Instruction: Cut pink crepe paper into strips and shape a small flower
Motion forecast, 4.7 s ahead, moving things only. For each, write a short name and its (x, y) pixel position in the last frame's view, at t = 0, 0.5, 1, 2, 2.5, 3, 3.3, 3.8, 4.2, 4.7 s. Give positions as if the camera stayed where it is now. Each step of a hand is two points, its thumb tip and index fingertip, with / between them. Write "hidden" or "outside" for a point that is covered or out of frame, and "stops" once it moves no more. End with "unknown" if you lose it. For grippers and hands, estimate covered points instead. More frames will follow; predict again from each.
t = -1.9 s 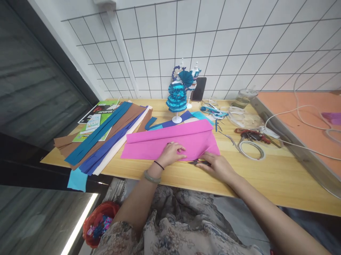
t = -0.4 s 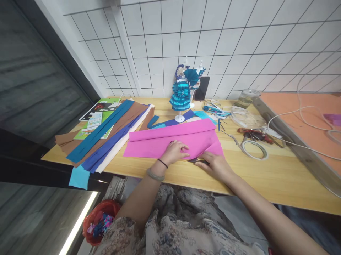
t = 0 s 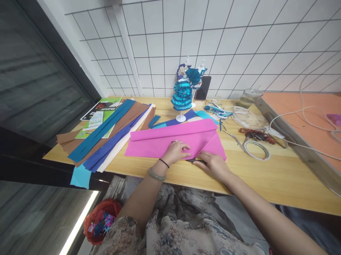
yellow and black thread snips: (197, 161) (198, 162) (194, 161) (190, 160) (189, 161) (186, 160) (186, 160) (183, 160) stops
left hand: (191, 156)/(190, 150) (183, 155)/(183, 148) (179, 154)/(180, 148) (179, 154)/(179, 149) stops
right hand: (195, 163)/(195, 160) (197, 163)/(196, 159) (193, 162)/(193, 159) (188, 161)/(189, 158) (188, 162)/(189, 159) (185, 161)/(186, 158) (185, 162)/(186, 159) (182, 161)/(184, 158) stops

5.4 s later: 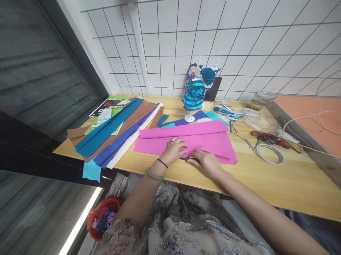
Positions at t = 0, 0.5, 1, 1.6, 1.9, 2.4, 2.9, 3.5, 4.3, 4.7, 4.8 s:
yellow and black thread snips: (192, 159) (203, 163) (271, 162) (306, 166) stops
left hand: (188, 152)/(189, 148) (188, 151)/(188, 148) (194, 155)/(192, 149) (193, 155)/(191, 150) (179, 151)/(181, 149) (182, 156)/(181, 149) (186, 155)/(187, 151) (192, 153)/(193, 149) (194, 157)/(191, 143) (190, 151)/(187, 141) (190, 151)/(186, 141)
right hand: (189, 160)/(190, 158) (198, 165)/(198, 162) (259, 165)/(263, 164) (230, 162)/(228, 160) (232, 162)/(230, 162) (234, 160)/(233, 163) (237, 158)/(233, 155) (213, 151)/(210, 148) (211, 152)/(206, 147) (213, 159)/(212, 152) (210, 162)/(209, 152)

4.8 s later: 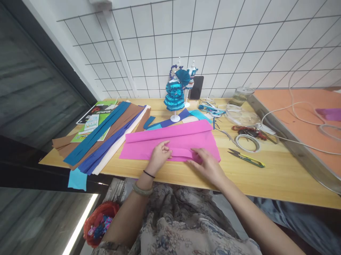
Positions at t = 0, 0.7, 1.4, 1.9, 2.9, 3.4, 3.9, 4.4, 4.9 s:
pink crepe paper sheet: (170, 140) (170, 140) (170, 140) (170, 140) (169, 142) (172, 141) (183, 140) stops
yellow and black thread snips: (247, 159) (247, 159) (247, 159) (247, 159) (247, 159) (247, 159) (247, 159) (256, 162) (238, 179)
left hand: (172, 151)/(170, 142) (169, 154)/(169, 148) (169, 157)/(171, 150) (169, 154)/(171, 148) (163, 157)/(161, 154) (166, 156)/(165, 153) (180, 157)/(179, 154) (184, 157)/(180, 156) (187, 154)/(185, 155)
right hand: (190, 160)/(191, 151) (191, 160)/(188, 157) (192, 162)/(189, 160) (191, 155)/(189, 151) (213, 153)/(216, 143) (217, 148)/(216, 141) (236, 143)/(236, 139) (255, 168)/(247, 161) (216, 166)/(212, 160)

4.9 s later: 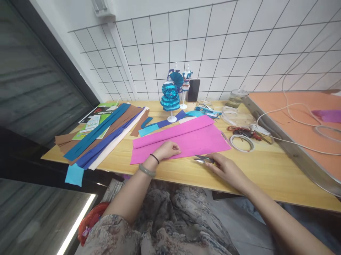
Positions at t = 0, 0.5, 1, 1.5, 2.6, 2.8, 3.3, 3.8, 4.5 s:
yellow and black thread snips: (206, 159) (201, 165) (193, 165) (188, 164) (183, 164) (183, 163) (182, 163) (182, 164) (174, 167)
left hand: (181, 153)/(179, 154) (182, 153)/(180, 153) (182, 154)/(181, 152) (182, 157)/(182, 149) (181, 156)/(182, 149) (181, 156)/(182, 149) (181, 156)/(182, 149) (179, 155)/(181, 148) (171, 157)/(173, 149)
right hand: (208, 164)/(205, 158) (201, 162)/(199, 158) (196, 160)/(195, 156) (191, 160)/(192, 157) (188, 159)/(188, 157) (188, 159)/(188, 157) (188, 159)/(188, 157) (188, 160)/(188, 156) (186, 161)/(186, 157)

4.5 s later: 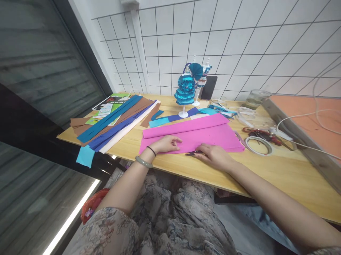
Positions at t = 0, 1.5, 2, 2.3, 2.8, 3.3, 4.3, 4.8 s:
yellow and black thread snips: (194, 153) (191, 152) (190, 153) (189, 152) (188, 153) (187, 153) (184, 153) (183, 153)
left hand: (181, 150)/(183, 143) (181, 151)/(183, 144) (181, 151)/(183, 144) (181, 151)/(183, 144) (181, 151)/(184, 144) (181, 146)/(182, 141) (171, 149)/(173, 143) (171, 149)/(173, 143)
right hand: (196, 156)/(196, 153) (192, 155)/(191, 153) (191, 156)/(191, 153) (190, 155)/(190, 154) (188, 156)/(189, 153) (188, 156)/(188, 154) (185, 156)/(186, 153) (184, 156)/(184, 153)

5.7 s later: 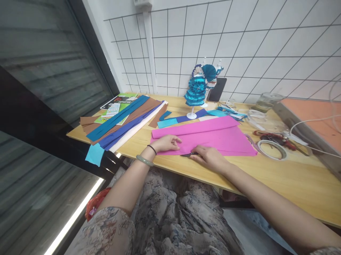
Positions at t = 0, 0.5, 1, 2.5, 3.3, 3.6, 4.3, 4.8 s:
yellow and black thread snips: (191, 154) (189, 155) (189, 155) (185, 156) (185, 155) (184, 155) (182, 155) (178, 155)
left hand: (181, 150)/(182, 144) (180, 150)/(182, 144) (180, 150)/(182, 143) (181, 145)/(182, 141) (171, 150)/(169, 150) (171, 151)/(171, 148) (170, 151)/(169, 150) (170, 151)/(169, 151)
right hand: (192, 157)/(192, 155) (190, 157)/(191, 155) (190, 158)/(190, 155) (185, 157)/(187, 155) (186, 158)/(187, 155) (185, 157)/(187, 155) (183, 157)/(185, 155) (180, 156)/(183, 156)

